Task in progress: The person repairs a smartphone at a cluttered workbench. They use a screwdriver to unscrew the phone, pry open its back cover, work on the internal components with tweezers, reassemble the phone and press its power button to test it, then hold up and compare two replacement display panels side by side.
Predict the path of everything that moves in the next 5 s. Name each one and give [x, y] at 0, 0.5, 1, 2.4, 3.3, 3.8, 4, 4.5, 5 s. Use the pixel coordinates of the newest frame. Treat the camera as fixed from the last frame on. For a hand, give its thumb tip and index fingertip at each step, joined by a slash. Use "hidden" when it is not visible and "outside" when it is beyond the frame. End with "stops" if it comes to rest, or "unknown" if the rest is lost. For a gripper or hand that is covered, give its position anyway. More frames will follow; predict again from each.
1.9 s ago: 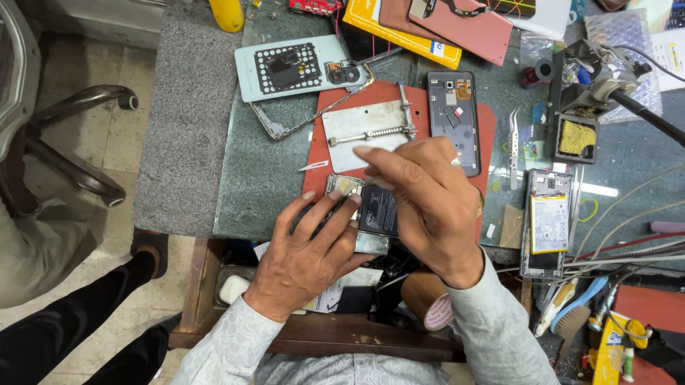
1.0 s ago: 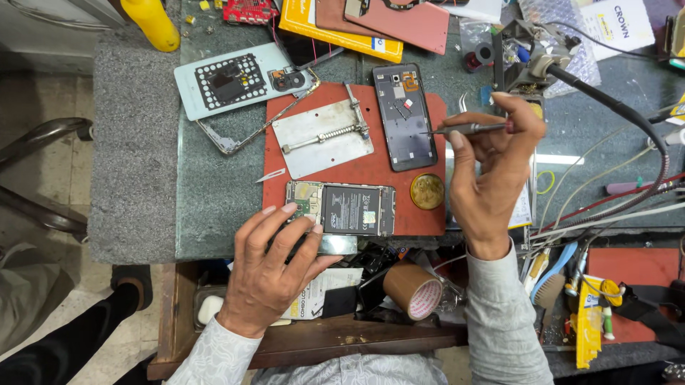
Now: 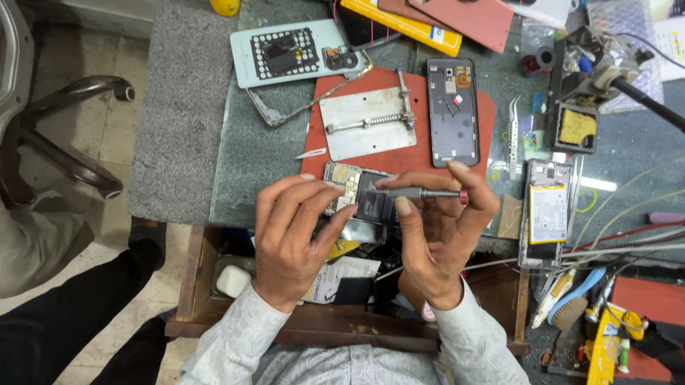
silver precision screwdriver with red cap: [417, 192] [404, 206] [400, 209] [392, 190] [370, 173] [374, 178] [374, 185] [536, 119] [532, 106]
left hand: [347, 208]/[338, 191] [341, 208]/[337, 199] [339, 210]/[335, 201] [360, 228]/[355, 211] [358, 220]/[353, 206] [355, 222]/[352, 210] [355, 224]/[354, 213] [349, 228]/[347, 217] [344, 225]/[340, 215]
right hand: [401, 201]/[453, 167] [389, 214]/[435, 179] [387, 217]/[431, 185] [390, 194]/[409, 161] [394, 181]/[373, 154] [391, 180]/[374, 155] [386, 194]/[373, 165] [502, 119]/[556, 100] [509, 110]/[555, 94]

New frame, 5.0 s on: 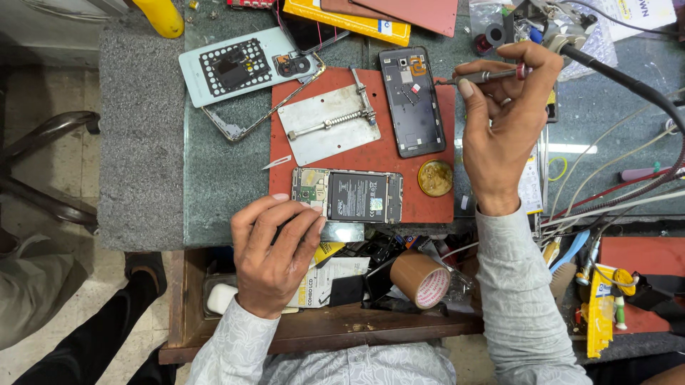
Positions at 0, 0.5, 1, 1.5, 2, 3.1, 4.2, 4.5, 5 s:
silver precision screwdriver with red cap: [484, 76] [482, 126] [398, 179] [401, 190] [397, 196] [343, 191] [322, 196] stops
left hand: [320, 220]/[314, 211] [328, 213]/[321, 203] [335, 205]/[329, 194] [336, 205]/[326, 197] [334, 204]/[326, 196] [320, 231]/[318, 215] stops
right hand: [464, 84]/[502, 61] [454, 131]/[508, 101] [385, 189]/[423, 152] [384, 198]/[429, 163] [380, 203]/[422, 175] [343, 196]/[343, 164] [326, 200]/[318, 176] [344, 195]/[312, 174] [333, 188]/[320, 166]

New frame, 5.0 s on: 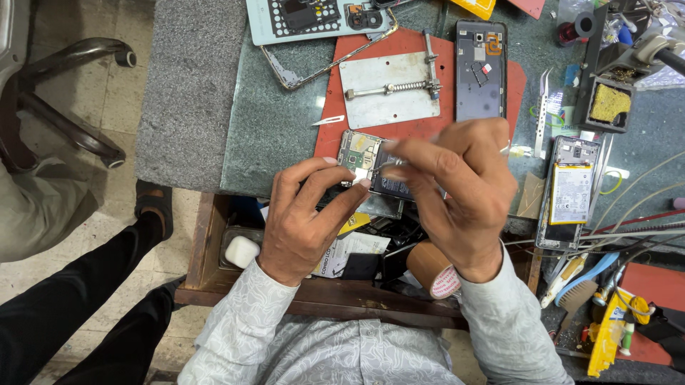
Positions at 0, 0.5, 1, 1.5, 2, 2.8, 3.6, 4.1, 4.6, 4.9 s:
silver precision screwdriver with red cap: [387, 165] [384, 164] [388, 162] [571, 87] [567, 101] [493, 177] [465, 200] [400, 194] [388, 194] [381, 192]
opened smartphone with black battery: [387, 169] [385, 168] [385, 169] [397, 168] [399, 167] [407, 171] [400, 171] [394, 169] stops
left hand: [363, 203]/[365, 186] [364, 203]/[366, 186] [361, 202]/[364, 186] [362, 197]/[364, 181] [366, 193]/[361, 184] [403, 197]/[402, 183] [368, 197]/[365, 163] [354, 202]/[357, 185] stops
right hand: [395, 163]/[394, 136] [392, 166]/[390, 141] [393, 165]/[392, 136] [546, 87]/[605, 72] [536, 102]/[597, 86] [478, 181]/[526, 156] [447, 201]/[507, 176] [399, 196]/[413, 166] [389, 197]/[397, 168] [389, 197]/[390, 161]

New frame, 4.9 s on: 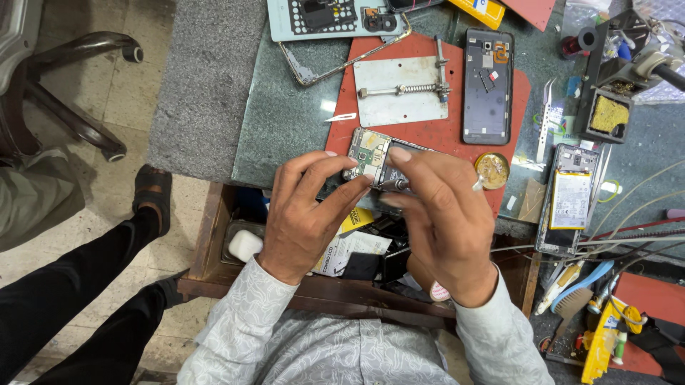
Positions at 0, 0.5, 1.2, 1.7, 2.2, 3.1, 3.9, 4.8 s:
silver precision screwdriver with red cap: [394, 185] [386, 191] [382, 193] [440, 197] [550, 160] hidden hidden hidden
opened smartphone with black battery: [400, 163] [402, 166] [401, 166] [407, 171] [425, 171] [425, 171] [425, 171] [418, 173]
black phone back cover: [488, 87] [488, 87] [488, 87] [488, 87] [488, 87] [488, 87] [493, 92] [521, 92]
metal circuit board holder with spring: [401, 90] [401, 90] [401, 90] [401, 90] [401, 90] [401, 90] [421, 76] [408, 79]
left hand: [363, 196]/[367, 176] [361, 196]/[367, 177] [361, 197]/[367, 178] [366, 199]/[370, 179] outside/[494, 365] [423, 238]/[427, 171] [395, 85]/[401, 74] [411, 207]/[428, 141]
right hand: [400, 191]/[405, 153] [389, 198]/[393, 172] [392, 195]/[389, 170] [432, 199]/[444, 184] [545, 161]/[554, 164] [502, 166]/[536, 145] [524, 109]/[534, 112] [534, 118]/[544, 111]

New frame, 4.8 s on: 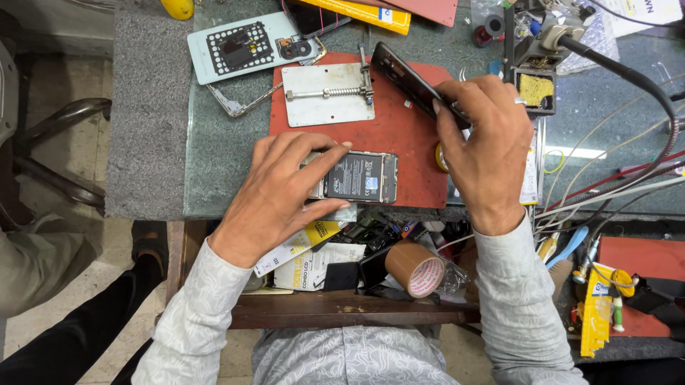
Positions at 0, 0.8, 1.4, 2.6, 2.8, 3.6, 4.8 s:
black phone back cover: [417, 86] [384, 137] [345, 198] [351, 212] [351, 212] [360, 221] [359, 220]
curved metal tweezers: [462, 75] [462, 75] [462, 75] [462, 75] [462, 75] [462, 75] [448, 136]
left hand: [345, 209]/[345, 145] [309, 144]/[315, 120] [301, 204]/[305, 186] [305, 228]/[303, 215] [304, 227]/[302, 214] [302, 226]/[305, 209] [304, 220]/[301, 209]
right hand: [442, 106]/[445, 98] [419, 148]/[412, 141] [390, 200]/[393, 187] [395, 228]/[392, 220] [393, 228]/[392, 219] [494, 126]/[501, 114] [452, 141]/[446, 129]

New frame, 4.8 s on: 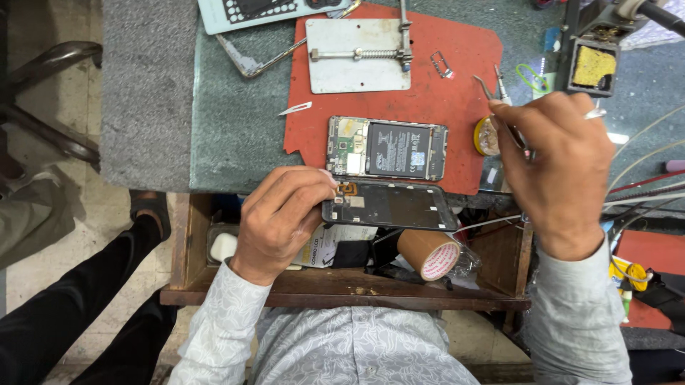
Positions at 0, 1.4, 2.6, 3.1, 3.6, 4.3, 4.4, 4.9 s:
black phone back cover: [390, 205] [381, 209] [381, 207] [385, 205] [391, 194] [388, 194] stops
curved metal tweezers: [505, 118] [398, 198] [394, 191] [396, 178] [402, 150] [423, 161] [414, 177] [403, 166]
right hand: [502, 122]/[498, 108] [399, 207]/[387, 190] [403, 203]/[391, 191] [400, 186]/[394, 173] [400, 160]/[394, 146] [421, 166]/[419, 152] [417, 181]/[416, 167] [403, 169]/[404, 158]

